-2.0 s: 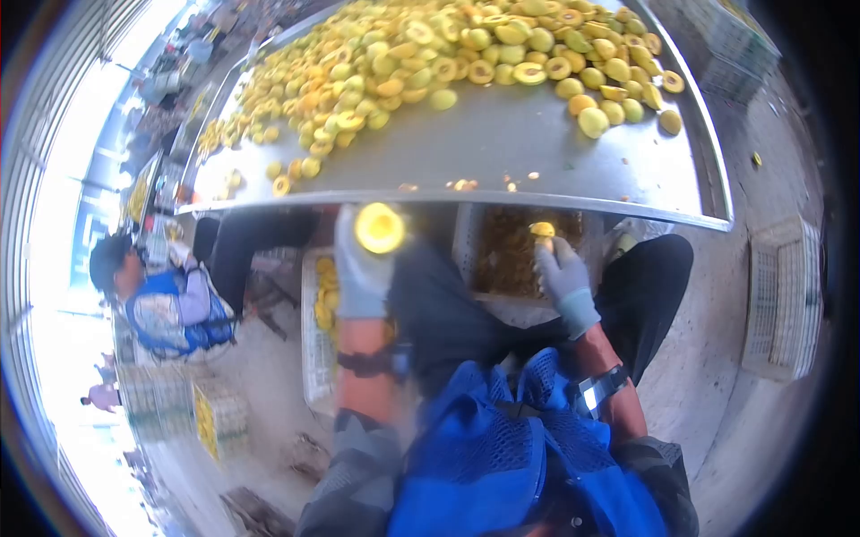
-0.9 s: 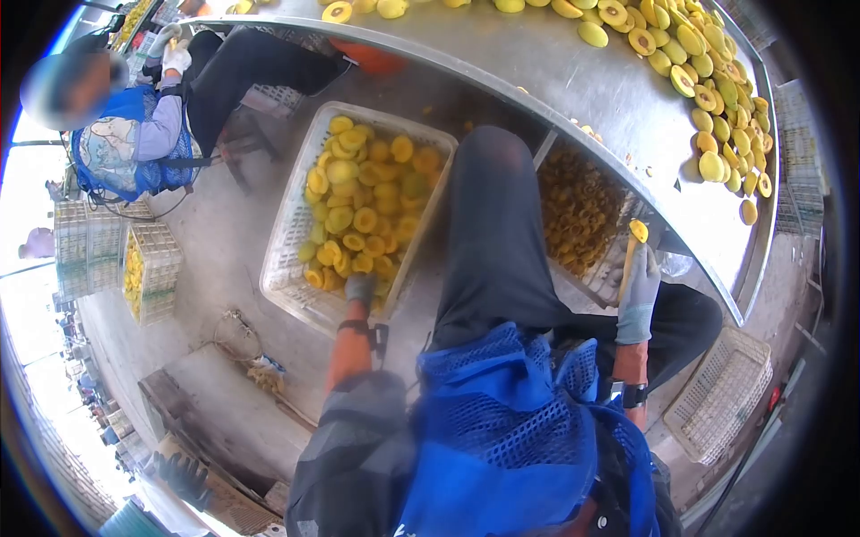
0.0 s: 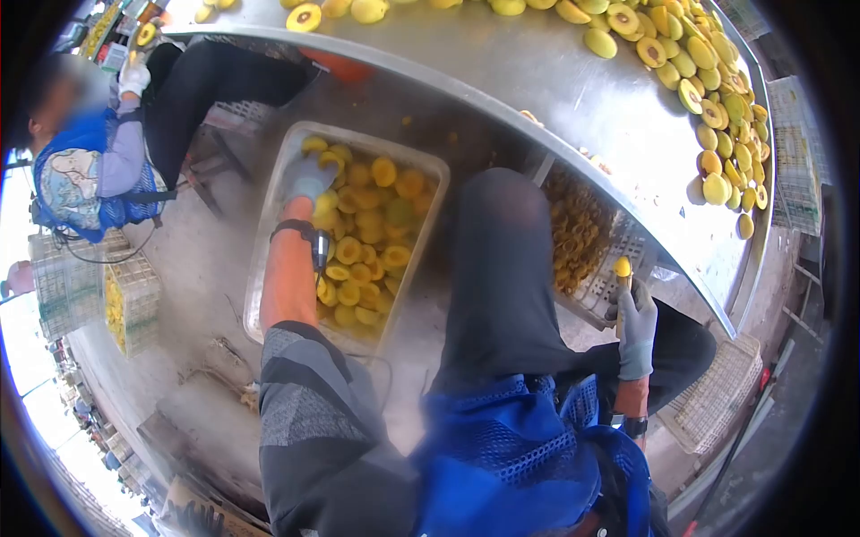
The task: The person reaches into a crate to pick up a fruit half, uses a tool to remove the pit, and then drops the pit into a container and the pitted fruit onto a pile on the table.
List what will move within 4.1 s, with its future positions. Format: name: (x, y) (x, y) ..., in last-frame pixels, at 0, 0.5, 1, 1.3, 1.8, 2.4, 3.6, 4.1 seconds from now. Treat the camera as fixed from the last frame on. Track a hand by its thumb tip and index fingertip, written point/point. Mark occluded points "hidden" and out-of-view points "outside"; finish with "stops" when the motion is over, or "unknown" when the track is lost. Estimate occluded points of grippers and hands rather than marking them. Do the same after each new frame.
wooden-handled pitting tool: (622, 287) (613, 283) (634, 292) (635, 287) (616, 277) (616, 280) (585, 268) (596, 266)
left hand: (333, 159)/(317, 149) (356, 262)/(344, 243) (342, 322)/(332, 320) (306, 259)/(290, 250) (351, 261)/(327, 250) (344, 200)/(327, 202) (344, 162)/(321, 141) (328, 228)/(319, 206)
right hand: (624, 285)/(621, 278) (615, 280)/(610, 276) (640, 291)/(633, 278) (639, 287)/(631, 277) (619, 275)/(612, 271) (619, 280)/(611, 274) (586, 262)/(580, 264) (595, 264)/(590, 260)

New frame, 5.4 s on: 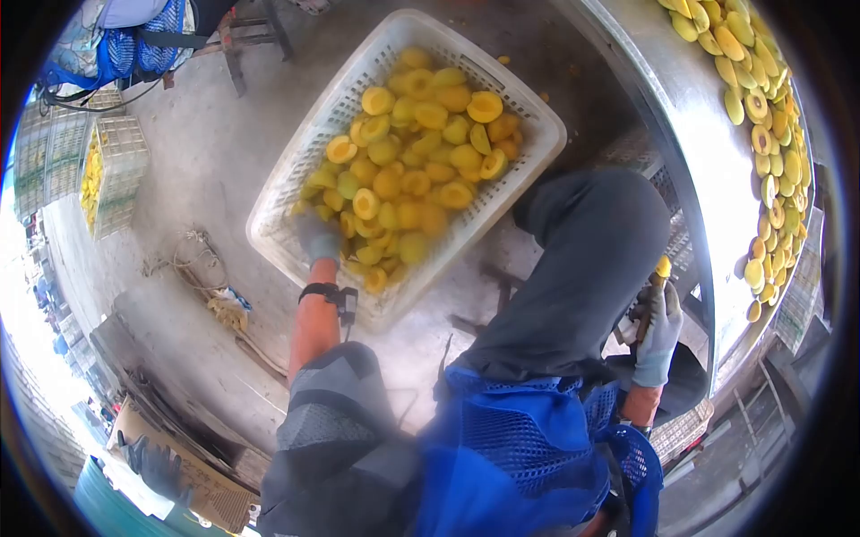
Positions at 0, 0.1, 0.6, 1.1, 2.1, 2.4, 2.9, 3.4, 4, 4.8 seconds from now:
wooden-handled pitting tool: (657, 286) (659, 285) (669, 296) (673, 296) (675, 299) (673, 298) (672, 303) (670, 295) (663, 290) (670, 297)
left hand: (334, 219)/(309, 206) (336, 220)/(312, 206) (386, 285)/(376, 269) (386, 275)/(371, 260) (400, 280)/(388, 277) (406, 267)/(393, 264) (502, 141)/(480, 130) (529, 158)/(526, 144) (532, 151)/(521, 135) (516, 144)/(512, 119)
right hand: (659, 280)/(650, 275) (661, 285)/(652, 277) (674, 298)/(665, 287) (678, 300)/(668, 289) (679, 300)/(671, 289) (677, 297)/(667, 290) (677, 300)/(666, 297) (672, 294)/(661, 293) (665, 290)/(653, 291) (674, 298)/(662, 298)

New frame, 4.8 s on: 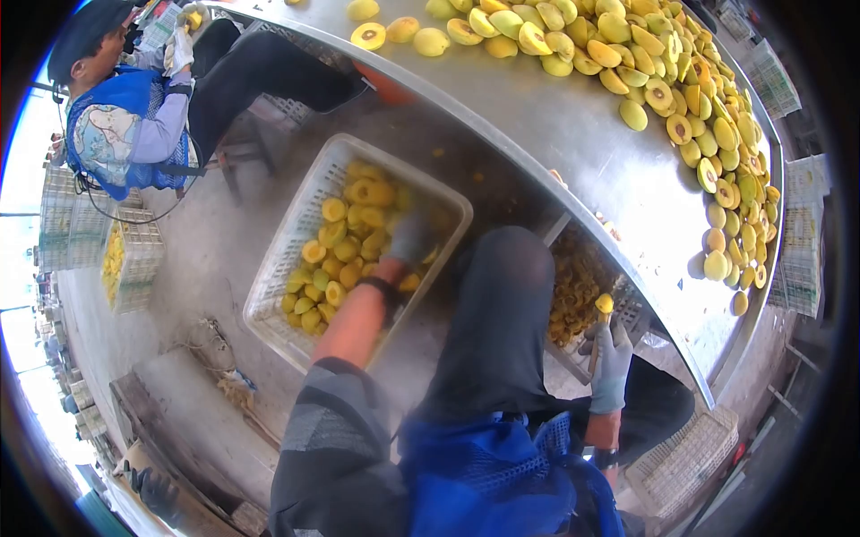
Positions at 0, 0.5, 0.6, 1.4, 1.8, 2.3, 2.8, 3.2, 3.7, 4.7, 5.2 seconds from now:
wooden-handled pitting tool: (602, 324) (595, 312) (602, 324) (602, 331) (583, 322) (584, 319) (598, 325) (590, 322) (584, 320) (574, 318) (577, 313)
left hand: (439, 227)/(434, 207) (439, 238)/(443, 225) (431, 236)/(432, 226) (427, 253)/(428, 239) (408, 275)/(401, 276) (425, 250)/(418, 249) (393, 283)/(386, 278) (391, 305)/(392, 298) (393, 287)/(388, 284) (384, 321)/(391, 318) (391, 328)/(381, 320)
right hand: (604, 323)/(596, 327) (598, 315)/(590, 313) (606, 323)/(600, 317) (605, 331)/(600, 323) (583, 318)/(578, 312) (583, 317)/(577, 316) (597, 325)/(589, 321) (589, 322)/(583, 316) (583, 318)/(577, 318) (573, 316)/(565, 316) (575, 312)/(566, 313)

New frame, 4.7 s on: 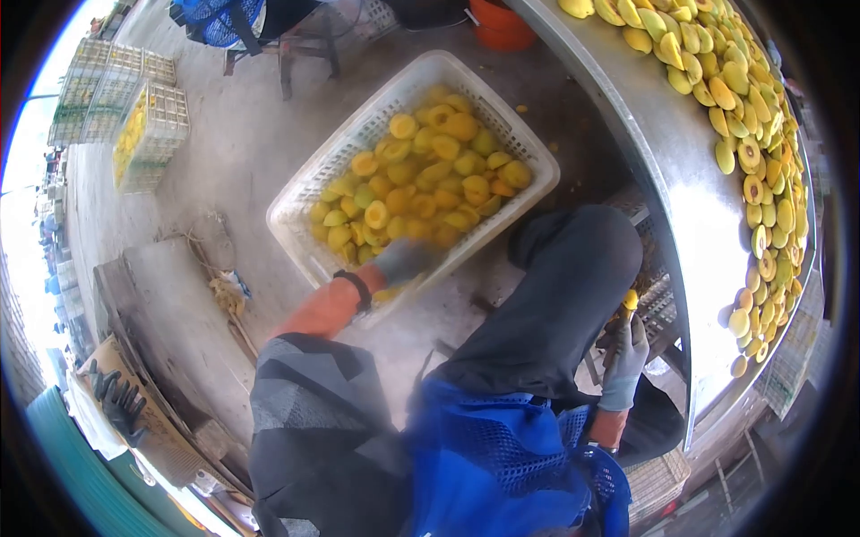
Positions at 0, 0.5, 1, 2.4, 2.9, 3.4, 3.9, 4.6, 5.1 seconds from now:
wooden-handled pitting tool: (626, 318) (631, 314) (645, 322) hidden (625, 305) stops
left hand: (425, 259)/(432, 258) (428, 268)/(419, 257) (399, 186)/(390, 180) (399, 155)/(382, 147) (348, 209)/(333, 193) (354, 185)/(335, 177) (343, 167)/(343, 167) (371, 170)/(369, 156) (383, 166)/(372, 156)
right hand: (628, 316)/(617, 313) (631, 313)/(620, 310) (647, 323)/(637, 318) (617, 289)/(612, 289) (625, 298)/(616, 306) (623, 303)/(613, 308) (623, 306)/(613, 314) (618, 298)/(609, 302) (631, 313)/(624, 306)

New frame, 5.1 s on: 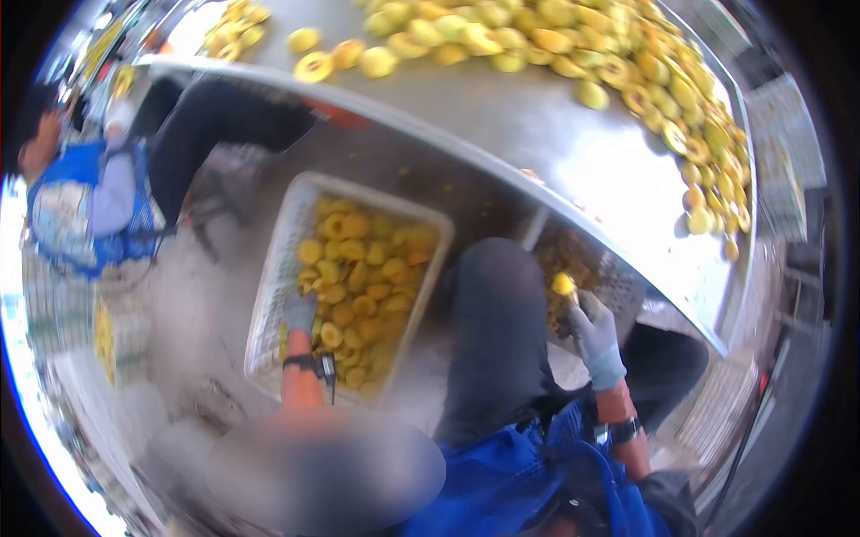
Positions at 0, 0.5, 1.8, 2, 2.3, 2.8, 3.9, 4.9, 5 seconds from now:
wooden-handled pitting tool: (571, 299) (626, 302) (703, 335) (696, 333) (720, 344) (716, 357) (745, 267) (683, 331) (686, 335)
pale yellow peach half: (700, 220) (700, 220) (700, 220) (701, 224) (694, 253) (669, 325) hidden hidden hidden
yellow peach half: hidden (730, 223) (730, 223) (730, 223) (730, 223) (730, 223) (661, 219) (586, 247) (588, 255)
left hand: (315, 290)/(303, 284) (623, 304)/(627, 267) (709, 266)/(704, 243) (720, 248)/(733, 222) (725, 276)/(716, 255) (712, 324)/(710, 318) (664, 236)/(662, 242) (671, 308)/(681, 276) (687, 306)/(684, 276)
right hand: (572, 305)/(565, 300) (622, 317)/(626, 302) (704, 337)/(700, 322) (696, 335)/(690, 324) (718, 344)/(720, 334) (701, 365)/(729, 333) (743, 258)/(726, 249) (680, 348)/(684, 327) (683, 352)/(683, 335)

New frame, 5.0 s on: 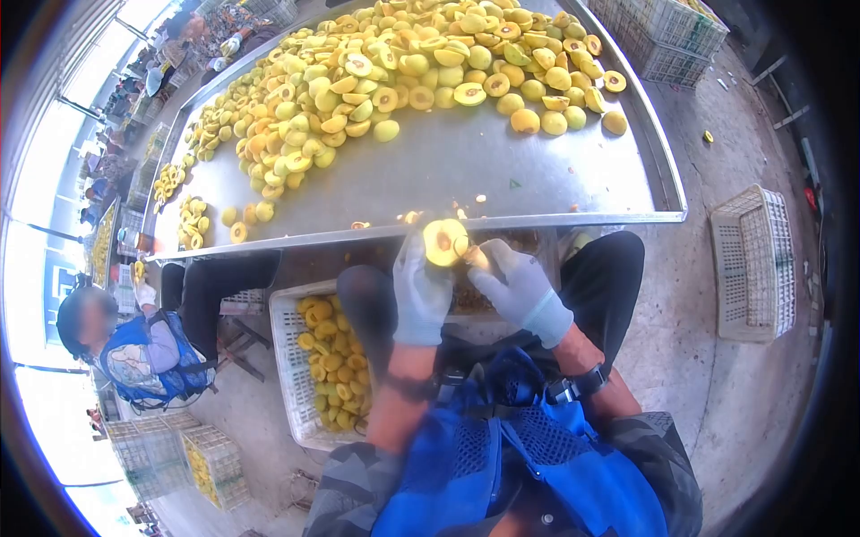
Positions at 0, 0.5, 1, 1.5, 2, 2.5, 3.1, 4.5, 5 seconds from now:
wooden-handled pitting tool: (474, 256) (463, 259) (458, 263) (451, 277) (450, 288) (455, 302) (488, 253) (468, 263) (464, 231)
yellow peach half: (445, 242) (445, 248) (448, 248) (444, 255) (455, 264) (467, 278) (412, 239) hidden hidden
greenish-yellow peach half: (386, 130) (386, 130) (386, 130) (386, 130) (386, 130) (386, 130) (386, 130) (398, 147) (434, 212)
left hand: (436, 239)/(435, 218) (405, 231)/(426, 215) (399, 228)/(439, 220) (406, 226)/(443, 235) (427, 240)/(457, 255) (458, 249)/(474, 286) (397, 231)/(390, 217) (400, 147)/(395, 133) (427, 203)/(438, 190)
right hand: (474, 272)/(480, 257) (457, 273)/(467, 264) (450, 273)/(457, 275) (441, 286)/(440, 304) (444, 296)/(451, 320) (464, 293)/(476, 321) (498, 237)/(480, 261) (469, 265)/(460, 272) (462, 241)/(461, 248)

